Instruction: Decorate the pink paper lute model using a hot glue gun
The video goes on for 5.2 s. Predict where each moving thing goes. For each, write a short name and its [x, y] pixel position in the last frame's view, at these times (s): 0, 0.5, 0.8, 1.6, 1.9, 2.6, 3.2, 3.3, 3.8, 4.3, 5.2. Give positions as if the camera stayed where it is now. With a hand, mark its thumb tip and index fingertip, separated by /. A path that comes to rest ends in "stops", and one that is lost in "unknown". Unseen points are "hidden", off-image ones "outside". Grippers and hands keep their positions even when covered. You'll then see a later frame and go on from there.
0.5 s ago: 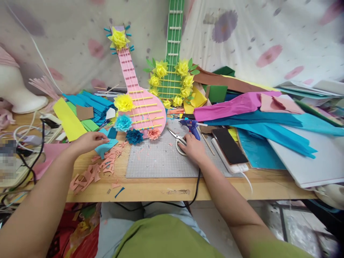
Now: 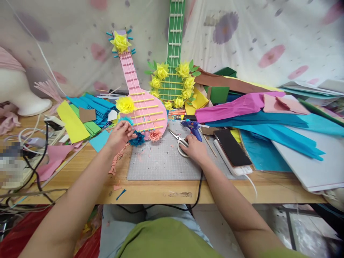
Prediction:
white-handled scissors: [181, 142] [182, 142] [185, 142] [154, 135] [154, 133] [158, 138] [144, 125] [148, 124] [173, 129] [177, 133] [180, 132]
left hand: [130, 122]/[128, 127] [131, 131]/[128, 132] [134, 126]/[131, 128] [118, 113]/[112, 116] [100, 112]/[93, 117] [100, 134]/[92, 148] [73, 114]/[54, 132] [82, 118]/[68, 132] [108, 142]/[107, 140] [109, 136]/[110, 135] [146, 121]/[143, 123]
right hand: [181, 144]/[185, 142] [183, 145]/[187, 145] [186, 143]/[189, 145] [156, 140]/[159, 133] [156, 137]/[160, 133] [161, 140]/[162, 134] [148, 128]/[148, 122] [151, 127]/[153, 122] [174, 134]/[178, 133] [180, 138]/[181, 135] [181, 136]/[182, 132]

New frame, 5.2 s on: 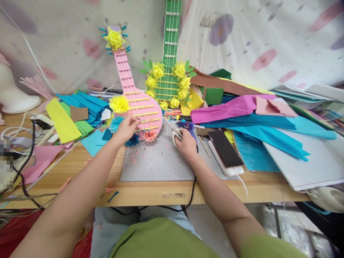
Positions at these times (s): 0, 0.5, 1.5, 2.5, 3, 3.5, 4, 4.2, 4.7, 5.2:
white-handled scissors: [175, 133] [174, 134] [173, 134] [172, 135] [172, 135] [168, 137] [173, 135] [173, 135] [169, 136] [170, 136]
left hand: [140, 122]/[138, 123] [148, 131]/[145, 133] [148, 136]/[148, 137] [148, 136]/[148, 137] [139, 128]/[136, 130] [130, 128]/[128, 129] [113, 140]/[107, 133] [108, 145]/[103, 143] [137, 142]/[136, 139] [123, 133]/[122, 134]
right hand: [176, 137]/[178, 133] [176, 137]/[177, 134] [174, 138]/[175, 135] [173, 139]/[174, 136] [173, 139]/[174, 136] [170, 142]/[171, 138] [174, 138]/[175, 135] [175, 140]/[176, 135] [170, 141]/[172, 136] [171, 141]/[173, 136]

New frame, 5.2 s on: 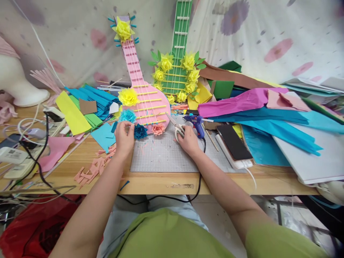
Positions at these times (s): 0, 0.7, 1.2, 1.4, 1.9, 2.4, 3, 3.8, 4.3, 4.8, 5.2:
left hand: [133, 125]/[132, 126] [119, 128]/[118, 128] [143, 126]/[138, 123] [139, 125]/[139, 126] [105, 123]/[104, 117] unknown
right hand: [179, 134]/[180, 129] [179, 134]/[181, 129] [179, 135]/[181, 128] [179, 134]/[181, 129] [181, 134]/[182, 129] [179, 136]/[180, 131] [134, 136]/[138, 137] [145, 121]/[147, 136] [161, 127]/[165, 130] [184, 132]/[185, 135] [198, 134]/[205, 135]

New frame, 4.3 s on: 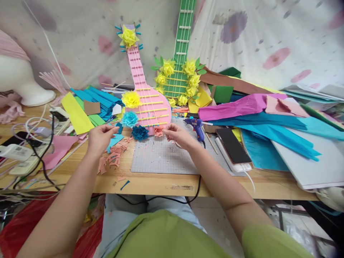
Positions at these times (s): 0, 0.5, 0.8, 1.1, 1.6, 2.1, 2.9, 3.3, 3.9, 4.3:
blue hot glue gun: [197, 125] [197, 125] [197, 125] [196, 124] [196, 124] [196, 123] [196, 123] [196, 123] [199, 120] [188, 126]
left hand: [118, 128]/[116, 130] [120, 125]/[112, 120] [138, 117]/[135, 121] [158, 118]/[157, 115] [159, 115]/[161, 113] [159, 114]/[157, 108] [155, 118]/[154, 118] [155, 119]/[155, 118] [152, 122]/[152, 122] [159, 133]/[155, 130]
right hand: [162, 129]/[166, 132] [185, 134]/[186, 137] [198, 137]/[205, 137] [192, 131]/[197, 128] [192, 130]/[197, 128] [192, 130]/[196, 128] [192, 130]/[196, 128] [193, 130]/[196, 128] [194, 126]/[196, 124] [183, 131]/[183, 135]

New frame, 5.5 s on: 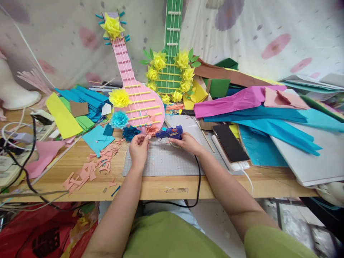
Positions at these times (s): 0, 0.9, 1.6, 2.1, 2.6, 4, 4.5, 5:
blue hot glue gun: [172, 133] hidden [192, 123] [190, 124] [189, 128] stops
left hand: [149, 136]/[146, 137] [154, 137]/[149, 136] [142, 133]/[136, 129] [136, 129]/[132, 128] [136, 129]/[132, 127] [144, 130]/[139, 128] [145, 129]/[141, 129] [140, 133]/[141, 127]

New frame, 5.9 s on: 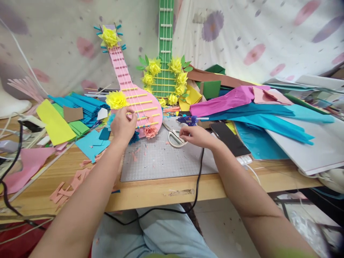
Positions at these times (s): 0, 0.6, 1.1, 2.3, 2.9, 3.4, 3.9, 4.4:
blue hot glue gun: [189, 120] [190, 121] [190, 121] [190, 120] [190, 120] [189, 120] [191, 118] [178, 127]
left hand: [134, 116]/[133, 114] [151, 120]/[149, 120] [153, 121]/[149, 121] [146, 120]/[145, 116] [144, 120]/[142, 117] [147, 117]/[143, 118] [140, 121]/[141, 122] [153, 129]/[150, 132]
right hand: [182, 137]/[182, 138] [188, 130]/[196, 130] [187, 126]/[194, 126] [188, 126]/[194, 122] [188, 125]/[193, 122] [186, 125]/[190, 124] [188, 124]/[191, 122] [173, 132]/[174, 133]

